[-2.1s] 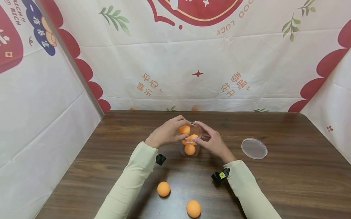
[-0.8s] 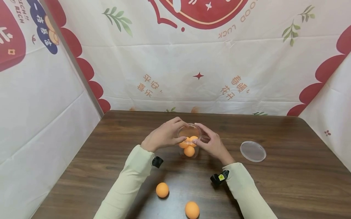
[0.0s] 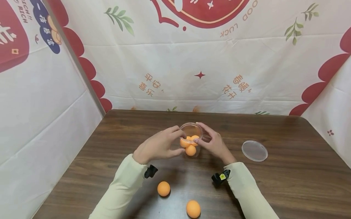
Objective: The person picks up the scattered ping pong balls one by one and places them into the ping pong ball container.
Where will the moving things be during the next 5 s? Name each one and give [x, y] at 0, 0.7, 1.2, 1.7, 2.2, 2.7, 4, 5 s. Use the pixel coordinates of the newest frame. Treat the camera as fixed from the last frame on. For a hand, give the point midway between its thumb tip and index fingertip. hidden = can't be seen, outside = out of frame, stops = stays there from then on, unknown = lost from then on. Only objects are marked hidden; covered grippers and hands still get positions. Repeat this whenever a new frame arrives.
orange ping pong ball: [164, 189] [164, 189] [164, 189] [166, 189] [165, 188] [165, 179] [171, 144] [185, 129]
left hand: [191, 145] [185, 163] [181, 179] [180, 190] [175, 192] [175, 185] [183, 148] [196, 132]

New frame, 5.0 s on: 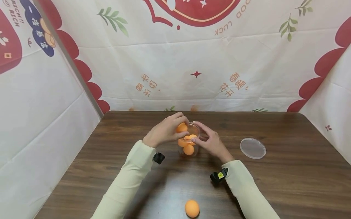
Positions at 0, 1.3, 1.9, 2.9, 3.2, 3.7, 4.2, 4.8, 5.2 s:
left hand: [193, 131] [195, 132] [195, 131] [191, 136] [190, 141] [188, 150] [190, 158] [197, 173] [202, 185]

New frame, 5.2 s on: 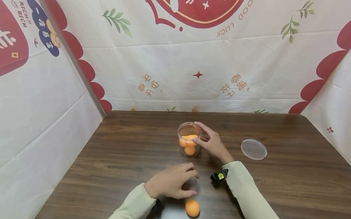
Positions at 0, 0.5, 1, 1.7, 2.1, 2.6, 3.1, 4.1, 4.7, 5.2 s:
orange ping pong ball: [192, 208] [192, 208] [193, 212] [194, 214] [193, 211] [190, 186] [184, 170] [181, 139] [186, 129] [186, 128]
left hand: [203, 185] [204, 196] [206, 207] [205, 218] [204, 215] [199, 190] [192, 173] [192, 141] [196, 132] [196, 131]

